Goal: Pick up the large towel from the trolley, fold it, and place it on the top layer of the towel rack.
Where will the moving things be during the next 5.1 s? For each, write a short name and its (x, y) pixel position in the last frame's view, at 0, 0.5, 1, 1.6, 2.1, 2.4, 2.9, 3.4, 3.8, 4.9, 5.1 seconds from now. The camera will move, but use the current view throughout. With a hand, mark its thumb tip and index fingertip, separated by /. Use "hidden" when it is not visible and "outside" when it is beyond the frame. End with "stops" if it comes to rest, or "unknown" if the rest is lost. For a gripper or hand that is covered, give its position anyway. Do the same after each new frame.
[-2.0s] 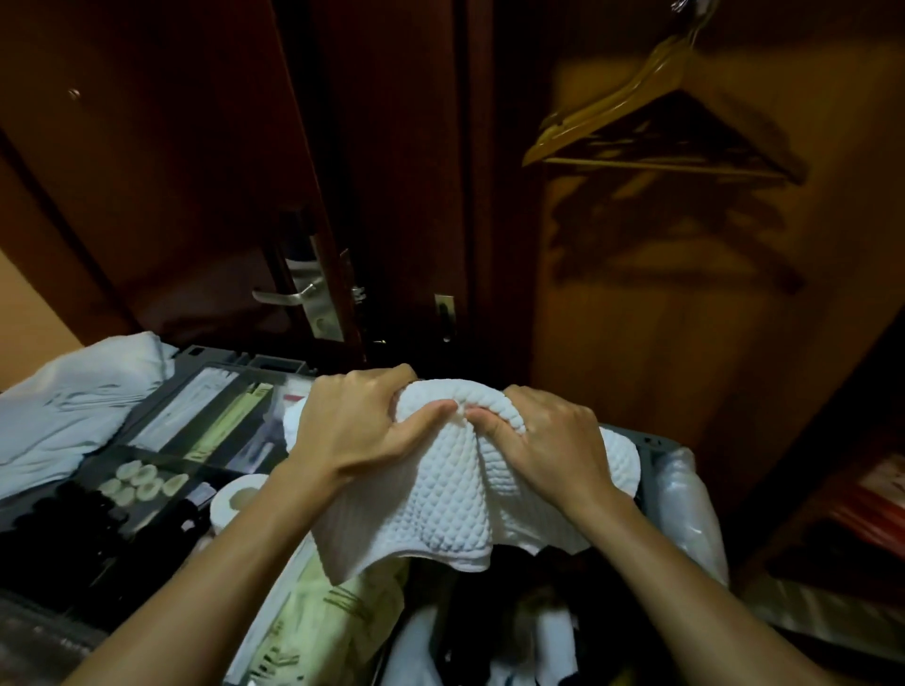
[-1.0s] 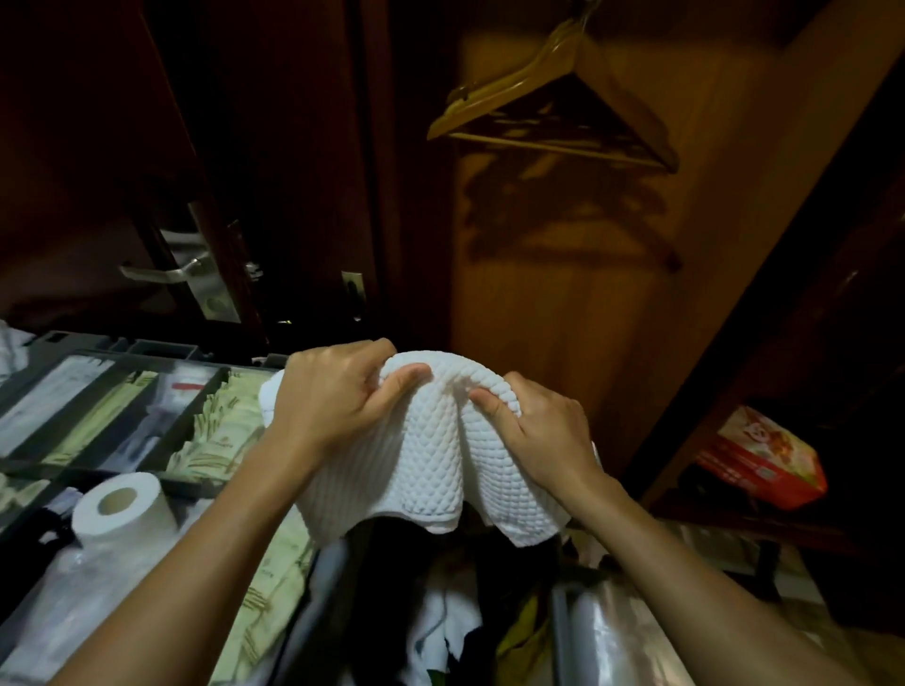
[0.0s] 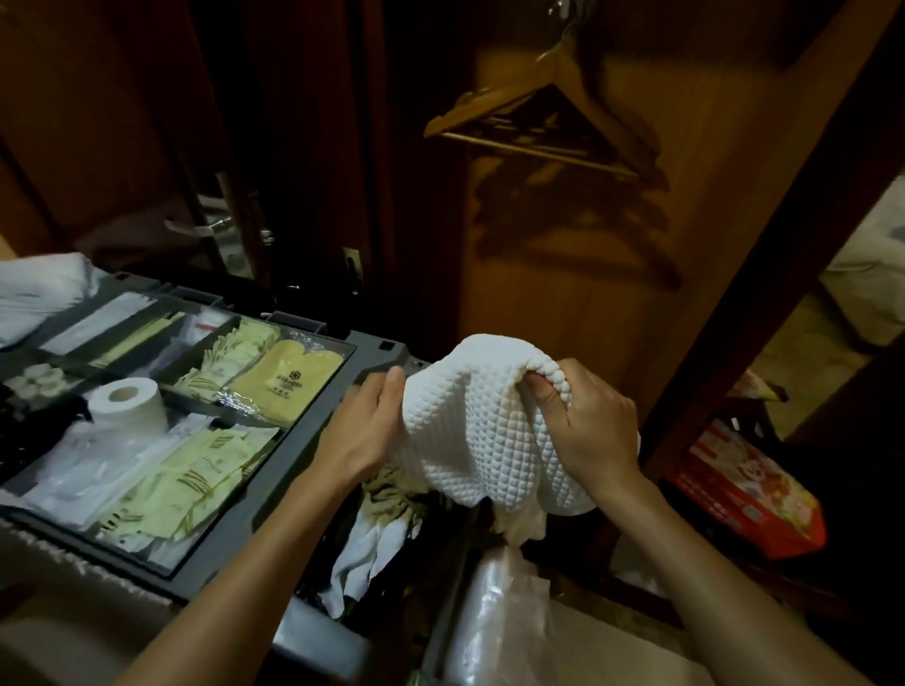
white textured bath mat: (491, 424) (531, 436) (590, 510) outside outside outside hidden hidden hidden hidden hidden
left hand: (402, 373)/(406, 393) (440, 399)/(422, 412) (483, 517)/(481, 515) outside outside outside unknown
right hand: (538, 371)/(554, 395) (600, 382)/(588, 393) (649, 436)/(616, 442) (782, 613)/(753, 617) outside outside unknown

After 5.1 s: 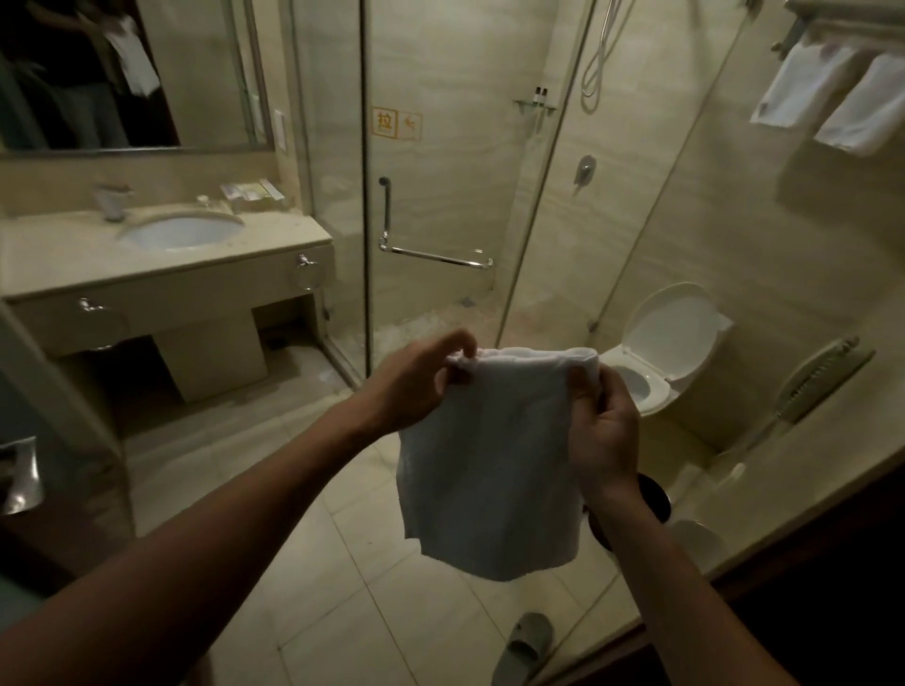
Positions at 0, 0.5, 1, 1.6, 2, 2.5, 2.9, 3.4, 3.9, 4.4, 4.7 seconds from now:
white textured bath mat: (492, 464) (495, 377) (486, 317) (528, 270) (565, 263) (613, 241) (613, 245) (621, 241) (659, 239) (674, 240) (683, 230)
left hand: (464, 369)/(469, 353) (482, 301)/(489, 284) (480, 257)/(479, 254) (510, 246)/(501, 240) (560, 230)/(557, 235) (608, 204)/(611, 207) (620, 201)/(624, 213) (628, 194)/(629, 210) (651, 212)/(651, 230) (665, 215)/(662, 204) (673, 215)/(675, 201)
right hand: (581, 366)/(568, 366) (557, 308)/(552, 315) (536, 251)/(535, 255) (577, 214)/(575, 222) (623, 200)/(621, 214) (674, 204)/(672, 210) (648, 224)/(662, 236) (645, 235)/(649, 243) (697, 226)/(696, 234) (715, 230)/(725, 238) (723, 221)/(737, 215)

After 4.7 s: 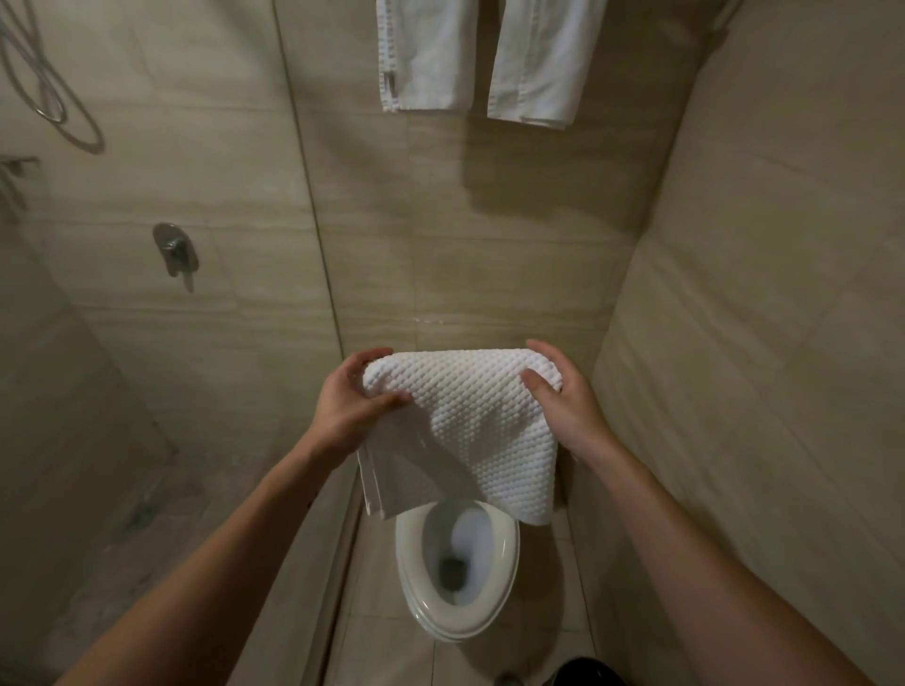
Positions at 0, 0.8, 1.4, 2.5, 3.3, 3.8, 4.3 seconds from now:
white textured bath mat: (457, 429) (428, 382) (414, 364) (436, 323) (431, 336) (456, 341) (475, 312)
left hand: (410, 401)/(391, 358) (381, 338)/(370, 309) (375, 302)/(352, 272) (435, 288)/(446, 264) (418, 297)/(428, 293) (423, 270)/(461, 267) (468, 295)/(465, 239)
right hand: (522, 374)/(531, 341) (481, 351)/(505, 331) (456, 310)/(488, 313) (434, 289)/(453, 253) (440, 318)/(447, 317) (447, 321)/(453, 299) (491, 261)/(486, 245)

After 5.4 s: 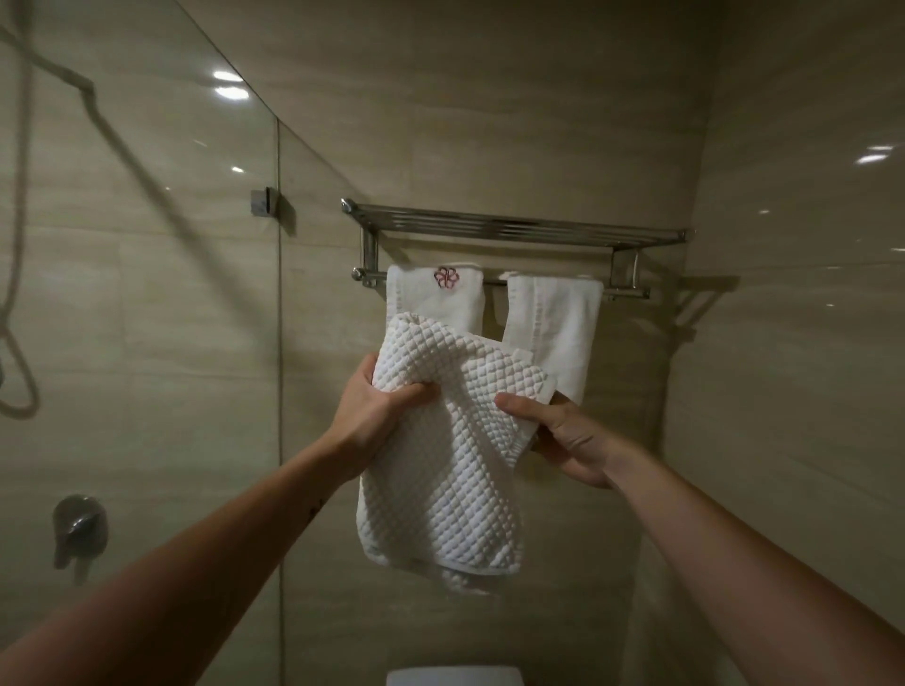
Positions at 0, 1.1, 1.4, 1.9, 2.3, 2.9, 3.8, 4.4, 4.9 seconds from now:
white textured bath mat: (445, 450) (468, 261) (455, 216) (443, 194) (443, 202) stops
left hand: (435, 391)/(408, 356) (454, 204)/(415, 185) (437, 154)/(390, 133) (423, 137)/(398, 122) (425, 132)/(413, 146) (438, 171)/(436, 171) (443, 162)/(438, 171) (441, 164)/(432, 188) (438, 166)/(426, 196)
right hand: (497, 408)/(487, 385) (506, 208)/(523, 204) (493, 163)/(511, 164) (472, 144)/(490, 147) (466, 164)/(484, 166) (449, 170)/(446, 173) (452, 169)/(450, 172) (455, 173)/(458, 200) (453, 178)/(458, 200)

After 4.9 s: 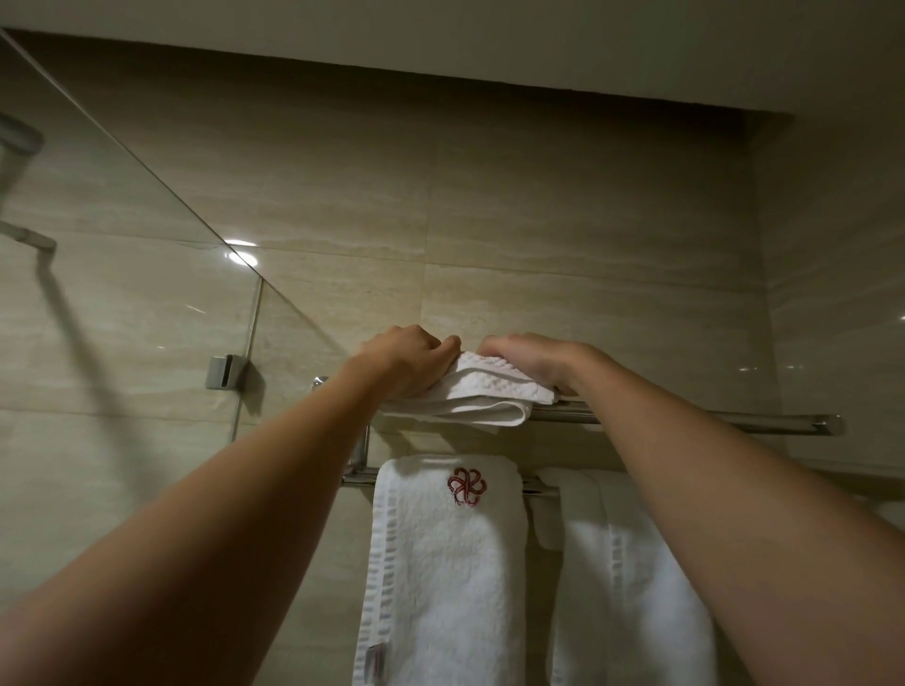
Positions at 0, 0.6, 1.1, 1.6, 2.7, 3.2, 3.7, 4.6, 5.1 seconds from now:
left hand: (458, 336)/(440, 373) (460, 340)/(441, 362) (462, 333)/(441, 367) (460, 342)/(439, 365) (452, 417)/(438, 359) (421, 641)/(412, 500) unknown
right hand: (480, 351)/(487, 379) (487, 355)/(499, 363) (483, 351)/(491, 333) (494, 353)/(506, 368) (482, 404)/(486, 354) (461, 601)/(470, 485) unknown

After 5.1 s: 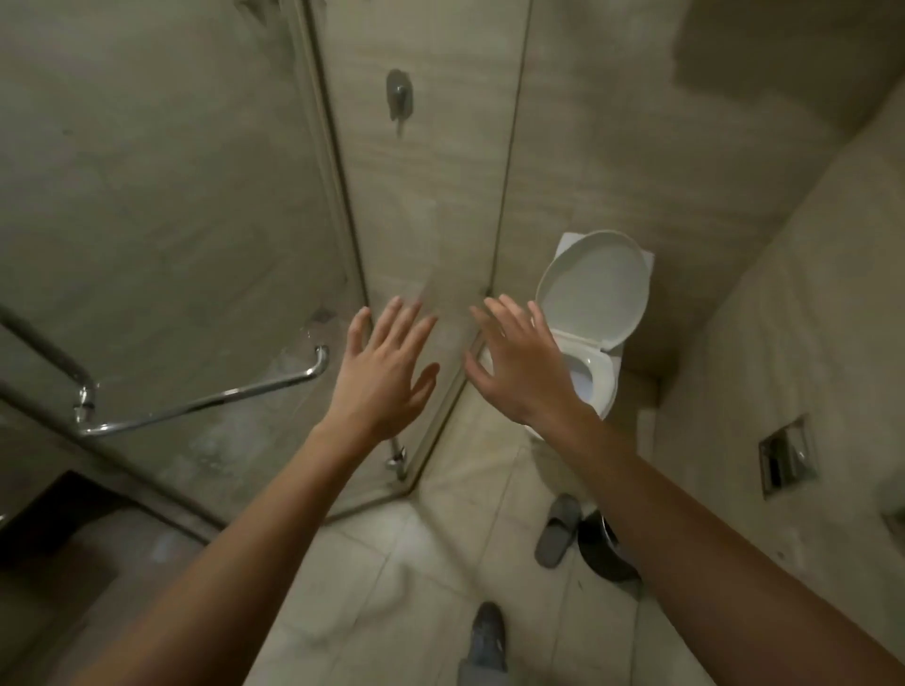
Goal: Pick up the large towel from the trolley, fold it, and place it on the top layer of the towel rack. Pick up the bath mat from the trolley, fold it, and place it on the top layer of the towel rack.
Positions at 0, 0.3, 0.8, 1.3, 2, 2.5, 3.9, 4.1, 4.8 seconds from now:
left hand: (434, 368)/(425, 320) (387, 537)/(382, 470) outside outside unknown
right hand: (465, 352)/(478, 311) (416, 510)/(433, 452) outside/(412, 634) outside outside unknown

